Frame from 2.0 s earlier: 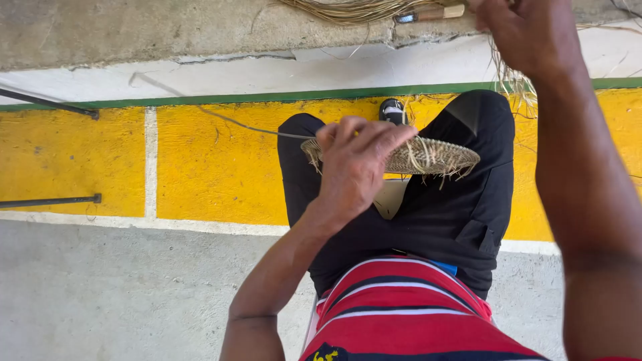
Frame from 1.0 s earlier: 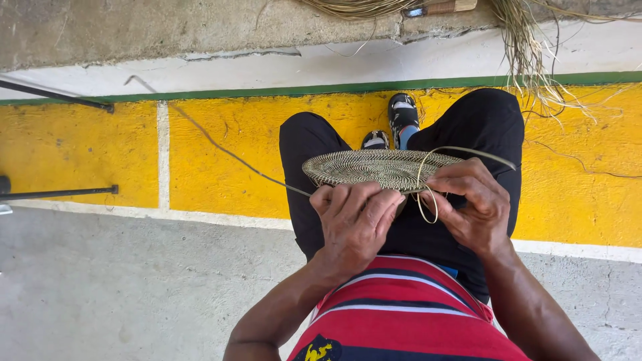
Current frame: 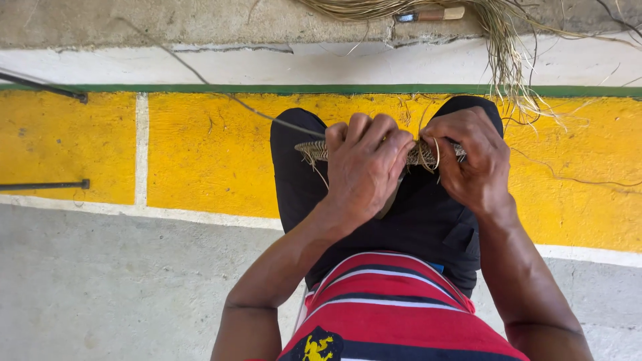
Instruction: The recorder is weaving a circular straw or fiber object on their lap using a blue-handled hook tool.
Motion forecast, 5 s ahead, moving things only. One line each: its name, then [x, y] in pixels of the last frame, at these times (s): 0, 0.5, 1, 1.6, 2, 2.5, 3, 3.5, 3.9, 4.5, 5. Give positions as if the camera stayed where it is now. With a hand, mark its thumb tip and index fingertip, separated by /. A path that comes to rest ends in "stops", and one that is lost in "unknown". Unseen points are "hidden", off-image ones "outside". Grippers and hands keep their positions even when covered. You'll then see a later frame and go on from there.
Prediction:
round woven fiber disc: [381, 152] [386, 141] [389, 141] [386, 137] stops
small wooden-handled knife: [429, 15] [429, 15] [429, 15] [429, 15] [429, 15] [429, 15] [429, 15] [429, 15] [429, 15] [420, 22] [448, 7]
pale straw weaving strand: [434, 145] [425, 96] [425, 60] [403, 48] [453, 57] [459, 56] [459, 56] [461, 68] [469, 66] [359, 34] [413, 27]
left hand: [412, 148]/[408, 140] [408, 137]/[429, 118] [411, 135]/[429, 115] [406, 125]/[422, 112] [403, 119]/[415, 101] [401, 117]/[414, 98] [403, 117]/[415, 97] [406, 114]/[417, 92] [404, 123]/[418, 101] [367, 51]/[376, 55] [396, 39]/[407, 58]
right hand: [428, 137]/[434, 132] [444, 85]/[442, 76] [440, 4]/[455, 29] [404, 26]/[428, 47] [579, 71]/[558, 39] [433, 122]/[442, 119] [428, 117]/[437, 116] [417, 118]/[425, 111] [426, 128]/[434, 119] [422, 29]/[421, 18] [446, 25]/[449, 8]

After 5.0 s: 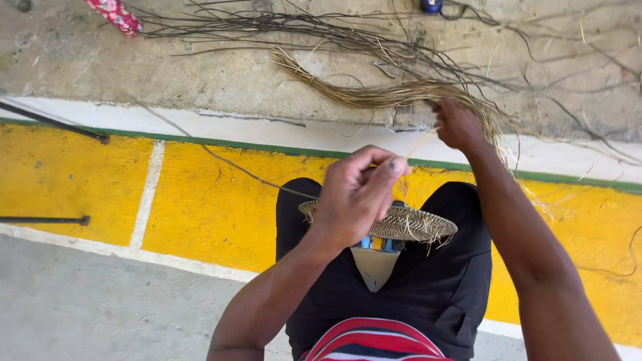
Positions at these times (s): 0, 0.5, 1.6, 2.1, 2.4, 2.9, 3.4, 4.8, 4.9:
small wooden-handled knife: [437, 106] [475, 158] [477, 215] [492, 217] [480, 222] [476, 223] [480, 228] [498, 263] [519, 252]
pale straw weaving strand: [411, 152] [433, 152] [463, 194] [465, 201] [464, 201] [460, 205] [460, 209] [469, 206] [468, 205]
left hand: [397, 163]/[406, 174] [413, 165]/[422, 179] [444, 209]/[447, 227] [442, 215]/[445, 232] [444, 214]/[449, 230] [444, 217]/[450, 232] [442, 221]/[446, 236] [452, 227]/[447, 225] [448, 227]/[445, 227]
right hand: [435, 119]/[437, 106] [480, 152]/[473, 148] [472, 203]/[479, 183] [484, 201]/[497, 185] [471, 210]/[475, 193] [467, 210]/[473, 193] [474, 212]/[480, 196] [485, 218]/[476, 205] [521, 201]/[512, 188]

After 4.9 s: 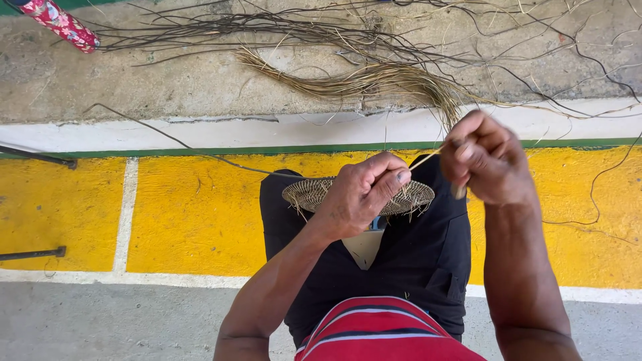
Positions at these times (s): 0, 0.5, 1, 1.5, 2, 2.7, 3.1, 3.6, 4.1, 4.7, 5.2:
round woven fiber disc: [358, 196] [358, 196] [358, 196] [352, 188] [365, 178] [366, 174] [369, 180] [367, 190] [364, 189] stops
small wooden-handled knife: [458, 172] [432, 176] [393, 100] hidden hidden hidden hidden hidden hidden hidden hidden
blue-handled hook tool: hidden hidden hidden hidden hidden [427, 242] [404, 195] [403, 211] [398, 209] stops
pale straw weaving strand: [423, 159] [406, 153] [410, 157] stops
left hand: [406, 175]/[406, 180] [394, 166]/[392, 172] [371, 177]/[355, 142] [374, 186]/[366, 172] [382, 161]/[376, 150] [386, 162]/[377, 147] [383, 172]/[376, 158] [386, 190]/[380, 179] [381, 189]/[379, 181] [383, 191]/[373, 176] [377, 187]/[366, 172]
right hand: [464, 145]/[456, 137] [421, 155]/[415, 146] [382, 100]/[381, 98] [441, 133]/[454, 139] [410, 297]/[402, 292] [425, 260]/[414, 240] [405, 203]/[403, 181] [406, 220]/[399, 196] [402, 215]/[393, 195] [396, 214]/[394, 191] [401, 213]/[388, 190]

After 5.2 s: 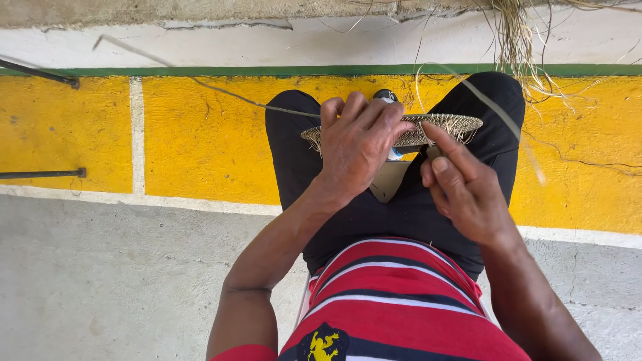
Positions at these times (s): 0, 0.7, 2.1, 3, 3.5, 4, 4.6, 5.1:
round woven fiber disc: [391, 131] [391, 132] [389, 136] [388, 136] [388, 134] [389, 126] [396, 134] [374, 146]
blue-handled hook tool: [434, 152] [427, 154] [412, 156] [406, 156] [400, 155] [407, 151] [436, 253] [436, 253]
pale straw weaving strand: [471, 88] [471, 88] [471, 88] [471, 88] [471, 88] [471, 88] [471, 88] [440, 119]
left hand: [413, 129]/[400, 110] [411, 130]/[400, 109] [400, 135]/[389, 122] [393, 131]/[392, 98] [389, 128]/[389, 102] [393, 119]/[394, 100] [402, 136]/[400, 119] [375, 170]/[379, 155]
right hand: [441, 163]/[426, 133] [434, 166]/[424, 134] [414, 160]/[409, 130] [410, 160]/[402, 125] [407, 159]/[397, 126] [415, 158]/[408, 128] [448, 207]/[445, 194] [413, 161]/[419, 148]

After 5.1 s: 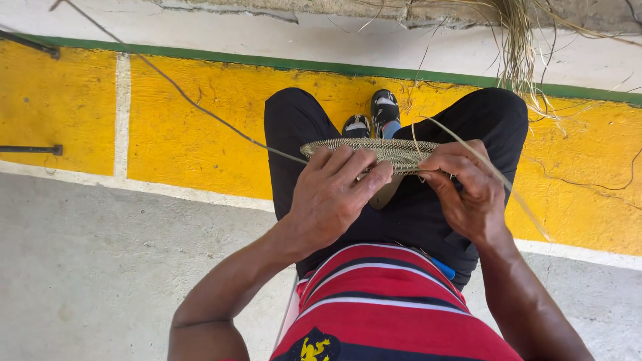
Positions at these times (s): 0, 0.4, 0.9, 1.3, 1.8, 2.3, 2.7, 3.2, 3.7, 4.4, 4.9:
round woven fiber disc: [381, 156] [382, 165] [379, 167] [388, 165] [382, 161] [389, 154] [380, 153] [385, 132] [381, 131] [380, 134] [378, 139]
pale straw weaving strand: [461, 142] [467, 176] [447, 200] [452, 201] [461, 169] [482, 137] [418, 123] [423, 113] [429, 101] [454, 81] [470, 100]
left hand: [381, 182]/[387, 168] [384, 187]/[380, 178] [372, 189]/[378, 175] [385, 167]/[370, 145] [394, 184]/[392, 176] [407, 155]/[410, 139] [406, 149]/[412, 129] [405, 112]/[423, 90] [402, 113]/[419, 92] [406, 116]/[419, 93] [402, 127]/[419, 101]
right hand: [419, 173]/[427, 161] [423, 181]/[427, 174] [420, 193]/[418, 172] [421, 199]/[413, 184] [437, 182]/[445, 162] [442, 151]/[447, 137] [421, 94]/[425, 94] [522, 74]/[517, 78] [434, 130]/[444, 127] [421, 126]/[428, 121] [417, 129]/[425, 124]

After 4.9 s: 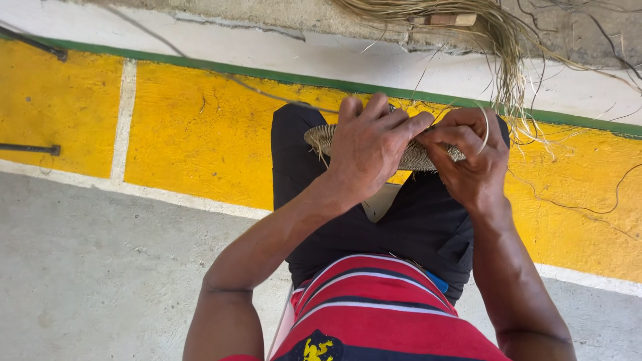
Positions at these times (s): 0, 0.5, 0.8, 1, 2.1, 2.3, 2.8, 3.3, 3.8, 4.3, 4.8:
round woven fiber disc: [388, 147] [392, 159] [391, 159] [391, 162] [386, 142] [390, 138] [403, 138] [402, 138] [397, 138] [394, 138] [391, 136]
pale straw weaving strand: [480, 108] [456, 197] [455, 190] [457, 187] [428, 106] [430, 107] [436, 55] [424, 45] [484, 71] [463, 76] [459, 99]
left hand: [411, 138]/[429, 114] [410, 178]/[412, 166] [410, 181]/[410, 173] [408, 179]/[416, 163] [413, 128]/[414, 115] [418, 122]/[429, 105] [427, 123]/[441, 109] [423, 120]/[437, 111] [415, 112]/[424, 104] [410, 112]/[421, 101] [409, 113]/[421, 98]
right hand: [425, 141]/[434, 136] [424, 180]/[441, 169] [431, 173]/[446, 167] [445, 152]/[438, 144] [428, 105]/[440, 108] [437, 127]/[443, 115] outside/[463, 17] [434, 41]/[457, 65] [558, 134]/[526, 120] [436, 123]/[447, 121] [424, 114]/[434, 113]

